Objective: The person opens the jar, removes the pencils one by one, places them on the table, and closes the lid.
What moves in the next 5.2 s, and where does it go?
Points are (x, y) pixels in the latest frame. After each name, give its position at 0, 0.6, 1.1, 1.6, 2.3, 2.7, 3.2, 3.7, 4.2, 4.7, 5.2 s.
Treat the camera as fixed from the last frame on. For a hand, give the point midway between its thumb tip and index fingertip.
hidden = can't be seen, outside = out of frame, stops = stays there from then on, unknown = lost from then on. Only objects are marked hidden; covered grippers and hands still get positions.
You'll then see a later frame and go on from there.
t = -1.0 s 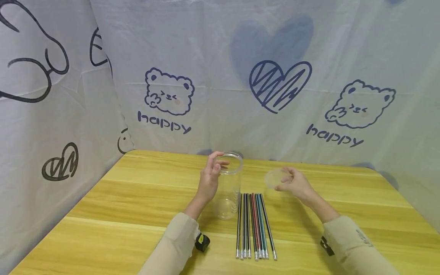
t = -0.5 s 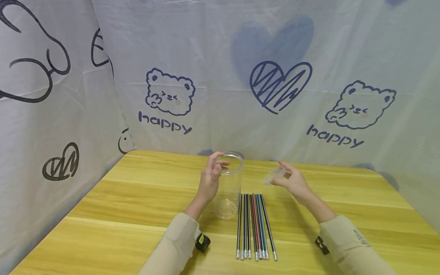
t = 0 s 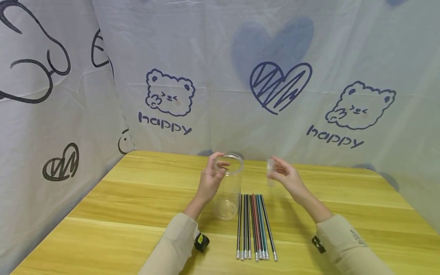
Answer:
clear plastic jar: (228, 187) (227, 188) (227, 187) (228, 187) (231, 187) (237, 187) (242, 188) stops
clear plastic jar lid: (271, 173) (265, 167) (264, 165) (265, 165) (263, 162) (259, 163) (263, 168) (265, 171) stops
left hand: (224, 160) (226, 164) (228, 170) (229, 181) (233, 181) (238, 181) (245, 183) stops
right hand: (266, 163) (259, 157) (258, 156) (260, 156) (257, 153) (252, 156) (253, 160) (253, 164) (256, 168) (255, 166) (256, 164)

